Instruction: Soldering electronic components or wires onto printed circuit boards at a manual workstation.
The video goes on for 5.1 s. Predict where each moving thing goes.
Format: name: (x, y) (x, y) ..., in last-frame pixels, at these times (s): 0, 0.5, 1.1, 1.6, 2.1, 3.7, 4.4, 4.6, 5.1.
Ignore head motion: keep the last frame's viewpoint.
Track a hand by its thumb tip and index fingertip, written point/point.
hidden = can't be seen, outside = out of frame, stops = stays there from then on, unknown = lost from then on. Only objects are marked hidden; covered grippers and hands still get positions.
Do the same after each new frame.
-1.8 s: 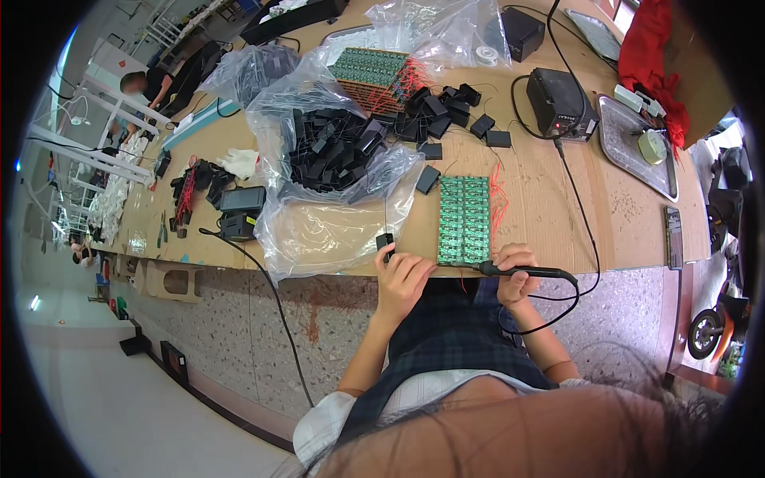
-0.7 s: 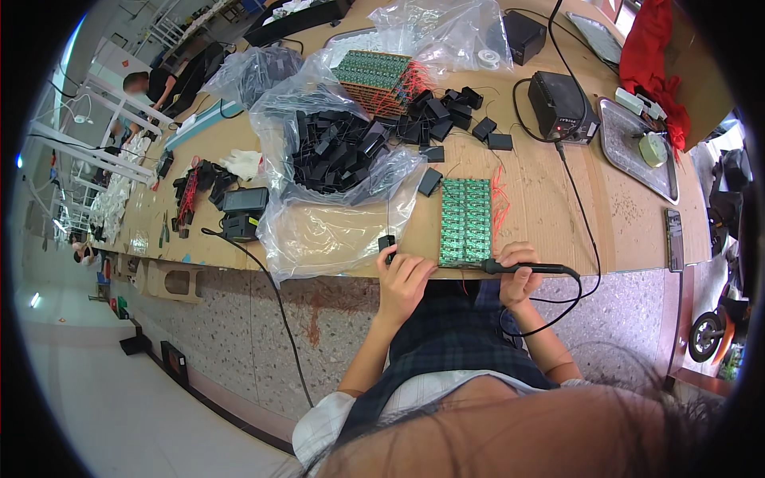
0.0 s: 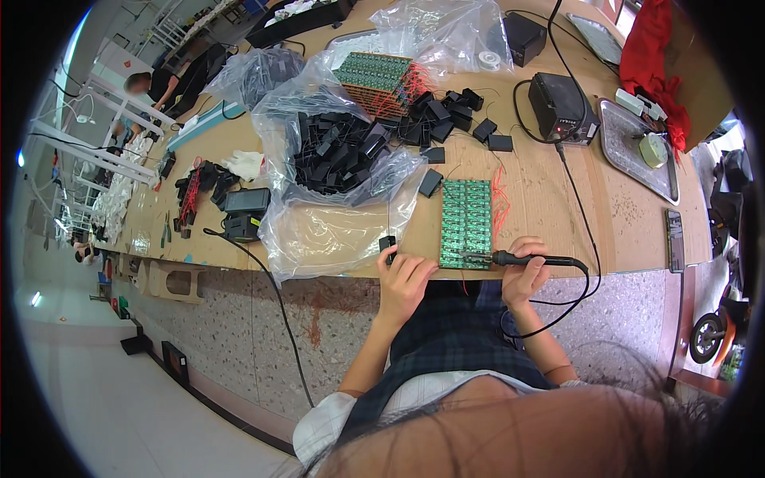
black soldering iron: (518, 259) (518, 260) (532, 258) (523, 265) (519, 265) (524, 262) (544, 247) (545, 248) (536, 248)
black box capacitor with wire leads: (387, 246) (387, 246) (391, 259) (394, 268) (392, 268) (391, 268) (408, 268) stops
right hand: (541, 259)/(521, 252) (540, 258)/(520, 251) (555, 254)/(534, 251) (542, 262)/(522, 259) (538, 262)/(518, 260) (545, 258)/(526, 255) (570, 243)/(548, 244) (569, 243)/(548, 244) (561, 243)/(540, 243)

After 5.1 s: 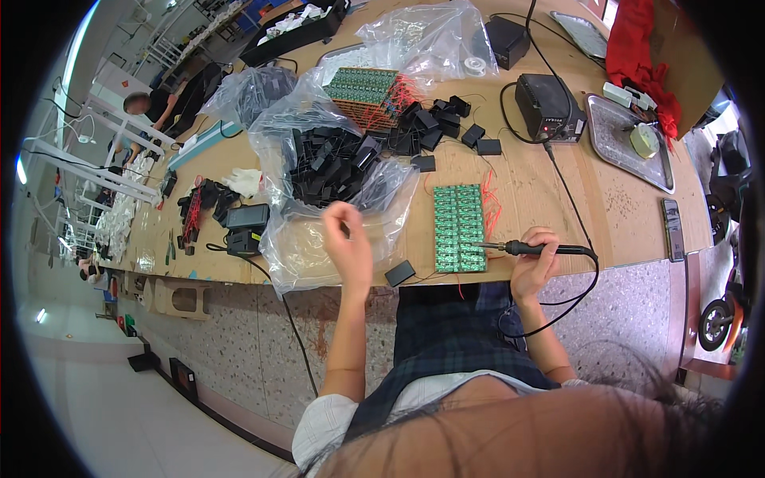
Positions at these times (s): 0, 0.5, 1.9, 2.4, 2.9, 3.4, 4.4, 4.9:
black soldering iron: (530, 249) (505, 260) (499, 261) (505, 258) (505, 259) (506, 259) (516, 263) (517, 262)
left hand: (351, 210)/(351, 209) (426, 263)/(426, 258) unknown
right hand: (554, 241)/(533, 244) (522, 254)/(505, 252) (509, 255)/(495, 255) (522, 253)/(504, 253) (523, 254)/(504, 253) (523, 253)/(504, 253) (535, 258)/(516, 256) unknown

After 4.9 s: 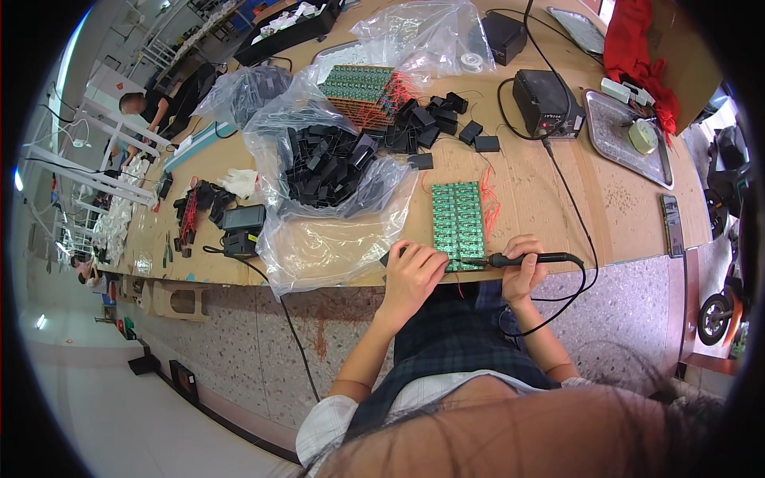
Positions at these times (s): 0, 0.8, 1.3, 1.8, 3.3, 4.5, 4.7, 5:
black soldering iron: (517, 260) (519, 258) (546, 223) (544, 227) (508, 243) (499, 247) (499, 248) (507, 247)
left hand: (442, 263)/(443, 259) (442, 264)/(444, 259) (444, 263)/(445, 260) (351, 188)/(361, 175) (425, 250)/(422, 248) (428, 252)/(427, 247) stops

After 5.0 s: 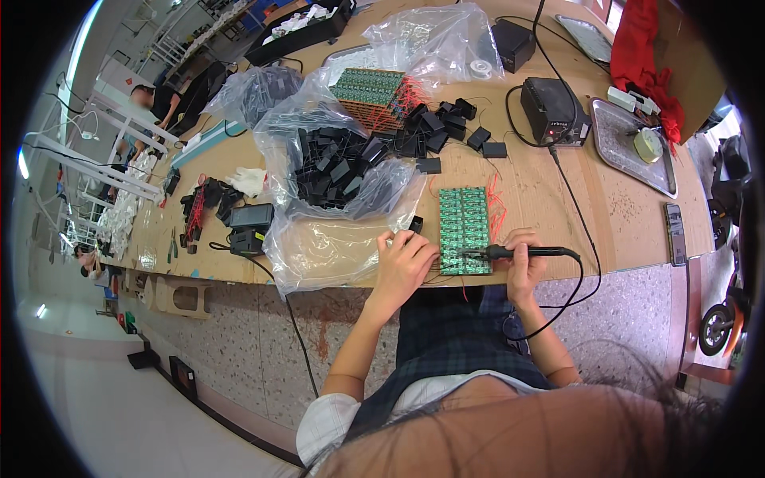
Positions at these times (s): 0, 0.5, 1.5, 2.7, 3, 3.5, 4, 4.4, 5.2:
black soldering iron: (512, 252) (530, 243) (529, 243) (519, 251) (517, 252) (517, 251) (517, 251) (522, 250) (529, 244)
right hand: (516, 242)/(508, 247) (544, 234)/(534, 238) (542, 234)/(532, 238) (529, 239)/(521, 244) (525, 242)/(518, 247) (524, 243)/(517, 246) (524, 242)/(517, 246) (532, 240)/(523, 245) (541, 235)/(532, 238)

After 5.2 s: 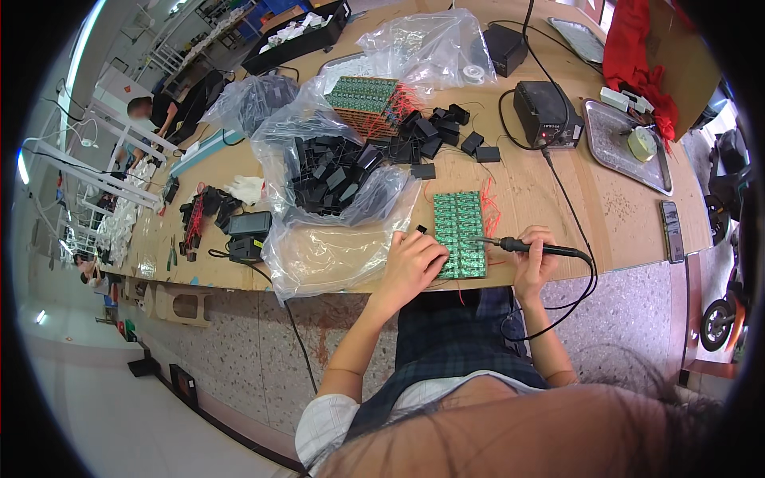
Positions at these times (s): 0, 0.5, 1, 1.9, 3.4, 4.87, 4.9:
black soldering iron: (525, 246) (540, 236) (538, 238) (510, 214) (539, 211) (532, 231) (532, 232)
black box capacitor with wire leads: (421, 229) (409, 262) stops
left hand: (444, 257)/(443, 254) (331, 183)/(324, 174) (346, 191)/(342, 188) (349, 203)/(347, 206) (352, 210)/(347, 210) (336, 222)/(334, 219) (336, 222)/(334, 219)
right hand: (536, 238)/(527, 240) (551, 231)/(543, 232) (549, 233)/(541, 233) (549, 215)/(540, 218) (546, 199)/(538, 197) (534, 211)/(531, 212) (537, 217)/(534, 217)

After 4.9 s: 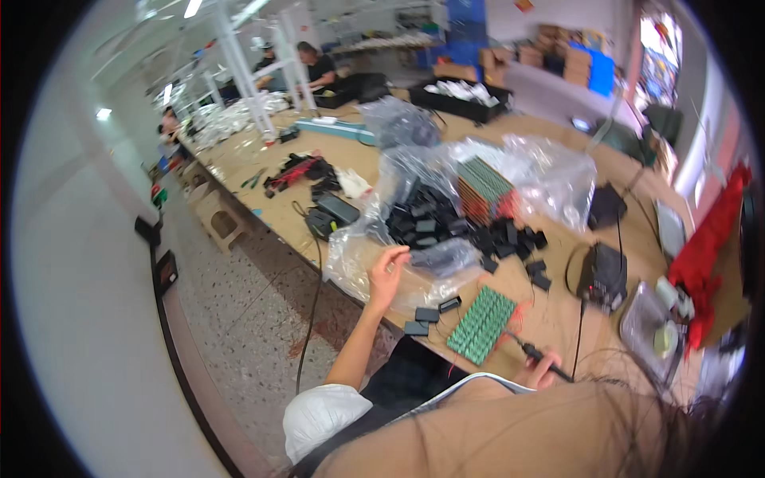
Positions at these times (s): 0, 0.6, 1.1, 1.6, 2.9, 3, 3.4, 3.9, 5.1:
black soldering iron: (539, 357) (522, 351) (536, 356) (513, 351) (504, 355) (503, 355) (514, 360) stops
black box capacitor with wire leads: hidden (434, 274) (425, 281) (418, 284) (426, 288) stops
left hand: (408, 253)/(408, 250) (465, 305)/(469, 303) (463, 303)/(464, 299) (458, 312)/(459, 308) (457, 324)/(457, 320) (456, 324)/(457, 320) (456, 324)/(457, 321) (456, 324)/(457, 321) (416, 272)/(414, 266)
right hand: (550, 348)/(548, 347) (526, 351)/(529, 349) (543, 359)/(543, 352) (522, 349)/(518, 347) (511, 352)/(505, 351) (510, 352)/(505, 352) (526, 359)/(521, 356) stops

